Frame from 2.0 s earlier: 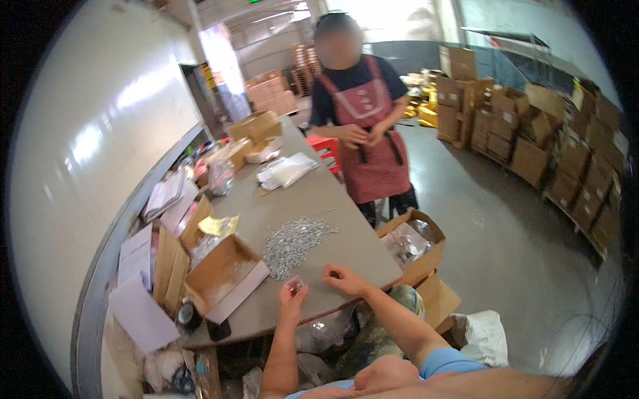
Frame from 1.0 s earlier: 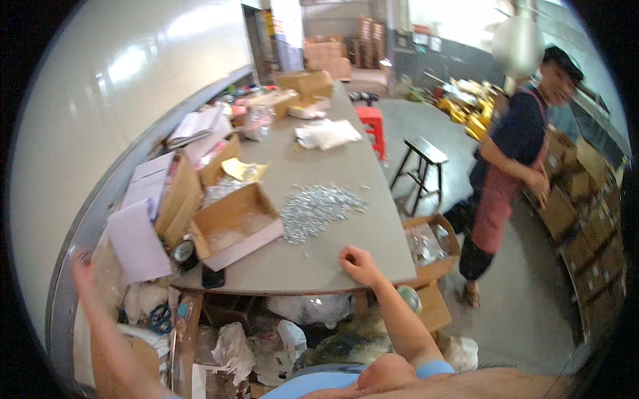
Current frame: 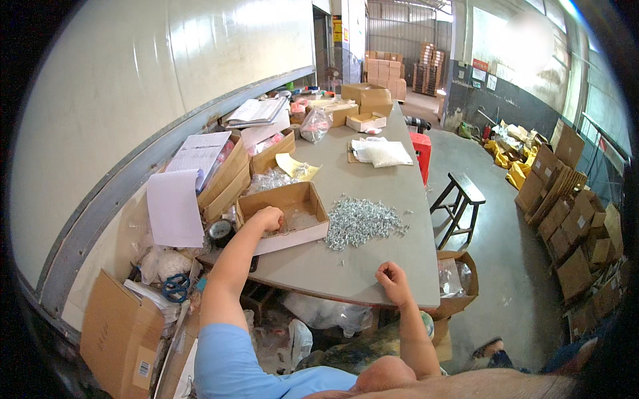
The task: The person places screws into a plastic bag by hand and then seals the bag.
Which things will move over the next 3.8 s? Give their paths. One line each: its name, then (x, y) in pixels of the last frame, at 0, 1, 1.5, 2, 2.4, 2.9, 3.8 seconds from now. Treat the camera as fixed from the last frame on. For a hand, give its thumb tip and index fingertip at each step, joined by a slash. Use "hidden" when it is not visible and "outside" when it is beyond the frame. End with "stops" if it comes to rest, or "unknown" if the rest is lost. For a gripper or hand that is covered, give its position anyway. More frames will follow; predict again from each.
small clear zip bag: hidden (270, 215) (268, 223) (310, 311) (324, 341) (339, 347) hidden
handful of silver screws: hidden hidden hidden (352, 246) (364, 279) (364, 280) (363, 275)
left hand: (276, 228)/(279, 222) (269, 209)/(269, 199) (270, 224)/(270, 215) (308, 304)/(313, 305) (329, 332)/(330, 334) (341, 349)/(338, 348) (366, 349)/(361, 344)
right hand: (377, 274)/(379, 274) (376, 274)/(379, 275) (376, 274)/(378, 272) (359, 260)/(351, 244) (371, 290)/(369, 270) (368, 286)/(366, 274) (368, 275)/(363, 266)

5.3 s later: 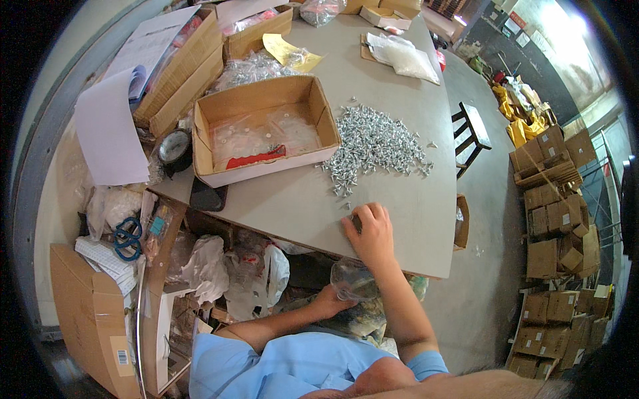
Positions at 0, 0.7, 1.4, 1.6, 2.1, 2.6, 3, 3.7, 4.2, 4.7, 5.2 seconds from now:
clear plastic funnel: (353, 280) (356, 281) (356, 281) (357, 281) (350, 280) (345, 279) (329, 293) (343, 286) (353, 280) stops
small clear zip bag: hidden hidden hidden hidden hidden (326, 298) (321, 301) (344, 282) hidden hidden hidden
small clear zip bag: hidden hidden hidden hidden hidden hidden hidden hidden hidden (277, 123) (305, 278)
handful of silver screws: (354, 219) (352, 196) (352, 186) (355, 193) (367, 272) hidden hidden hidden hidden hidden hidden
handful of silver screws: hidden hidden hidden hidden hidden hidden hidden hidden hidden (367, 172) (370, 220)
left hand: (356, 303)/(351, 295) (357, 304)/(351, 299) (358, 304)/(352, 297) (358, 305)/(351, 299) (356, 297)/(349, 292) (334, 302)/(330, 292) (332, 316)/(337, 291) (339, 264)/(335, 260) (272, 119)/(273, 115) (274, 117)/(274, 111) (313, 275)/(305, 275)
right hand: (347, 221)/(357, 213) (347, 198)/(353, 193) (350, 187)/(351, 177) (352, 193)/(354, 186) (366, 275)/(363, 270) (360, 274)/(360, 268) (334, 314)/(334, 306) (359, 286)/(364, 283) (372, 238)/(376, 228) (342, 202)/(350, 173) (365, 237)/(383, 208)

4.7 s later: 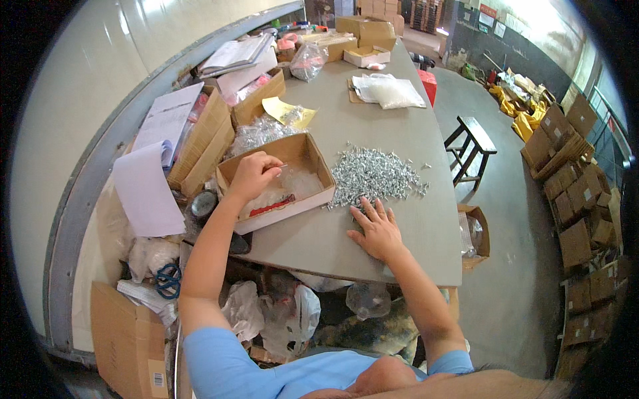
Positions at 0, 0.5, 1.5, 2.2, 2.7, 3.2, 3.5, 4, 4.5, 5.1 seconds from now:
clear plastic funnel: (367, 299) (367, 299) (372, 306) stops
small clear zip bag: (283, 178) (324, 302) hidden hidden hidden hidden hidden hidden hidden hidden
handful of silver screws: (367, 204) (377, 245) (379, 254) (376, 250) (379, 277) (373, 277) (369, 235) (371, 278) (386, 221) (393, 230)
left hand: (279, 172)/(278, 168) (330, 299)/(324, 300) (377, 326)/(374, 315) (378, 323)/(376, 311) (379, 325)/(375, 318) (380, 325)/(377, 316) (381, 326)/(374, 319) stops
right hand: (350, 235)/(354, 209) (375, 262)/(386, 233) (383, 260)/(386, 253) (379, 256)/(377, 245) (373, 278)/(375, 270) (368, 276)/(371, 269) (365, 239)/(369, 226) (368, 273)/(370, 271) (380, 223)/(384, 216) (389, 230)/(391, 225)

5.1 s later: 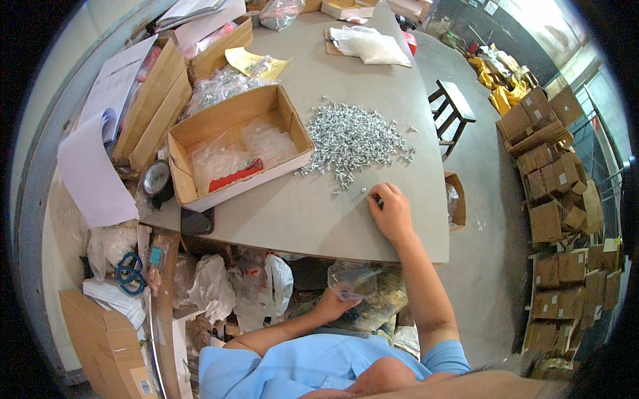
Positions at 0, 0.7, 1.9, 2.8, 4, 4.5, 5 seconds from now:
small clear zip bag: hidden hidden (318, 286) (325, 259) hidden hidden hidden
small clear zip bag: hidden hidden hidden hidden (267, 201) (297, 275) (324, 297)
handful of silver screws: (376, 199) (368, 263) hidden hidden hidden hidden hidden
left hand: (360, 301)/(352, 295) (355, 293)/(344, 288) (326, 282)/(323, 281) (313, 238)/(310, 237) (267, 199)/(270, 194) (309, 278)/(301, 279) (330, 304)/(320, 300)
right hand: (373, 199)/(374, 194) (361, 267)/(362, 262) (337, 290)/(341, 284) (350, 273)/(351, 267) (351, 237)/(362, 203) (360, 234)/(365, 215) (363, 230)/(365, 219)

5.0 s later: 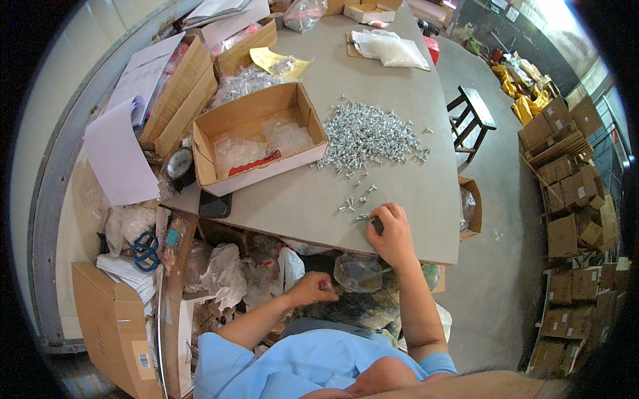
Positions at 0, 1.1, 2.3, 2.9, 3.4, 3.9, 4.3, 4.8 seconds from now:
handful of silver screws: (367, 217) (364, 209) (353, 206) (374, 190) (346, 203) (361, 195) (356, 177) (368, 258)
left hand: (337, 298)/(328, 293) (364, 296)/(363, 285) (368, 297)/(368, 288) (369, 297)/(370, 286) (368, 299)/(370, 287) (369, 297)/(368, 288) (368, 299)/(366, 293) (366, 287)/(360, 278)
right hand: (374, 225)/(376, 214) (364, 215)/(369, 206) (356, 211)/(355, 197) (370, 195)/(372, 180) (343, 205)/(348, 198) (356, 204)/(358, 195) (352, 180)/(355, 172) (363, 266)/(364, 256)

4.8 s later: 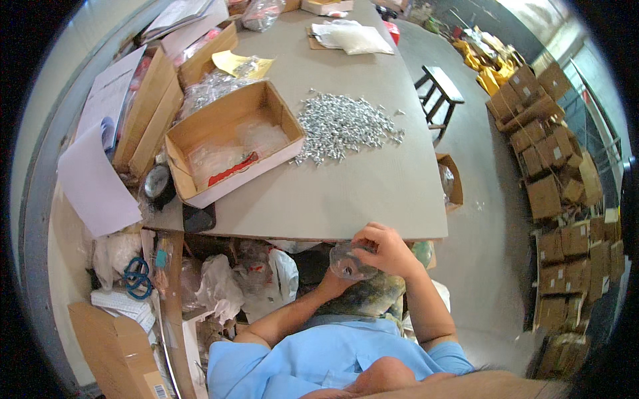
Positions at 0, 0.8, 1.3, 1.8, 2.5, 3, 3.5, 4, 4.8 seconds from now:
clear plastic funnel: (351, 261) (352, 313) hidden hidden hidden hidden hidden hidden hidden
small clear zip bag: hidden hidden hidden hidden hidden hidden (257, 146) (316, 251) (318, 277)
handful of silver screws: hidden hidden hidden hidden hidden (336, 149) (348, 181) (356, 200) (369, 212)
left hand: (363, 274)/(355, 266) (342, 335)/(350, 320) (372, 330)/(371, 326) (367, 316)/(363, 314) (246, 143)/(245, 131) (253, 126)/(252, 125) (256, 145)/(253, 139) (310, 245)/(306, 247) (322, 277)/(318, 277)
right hand: (358, 253)/(357, 243) (347, 330)/(348, 325) (380, 336)/(385, 334) (393, 335)/(398, 333) (387, 222)/(388, 203) (326, 183)/(328, 155) (343, 205)/(351, 175) (359, 215)/(363, 188) (371, 217)/(365, 204)

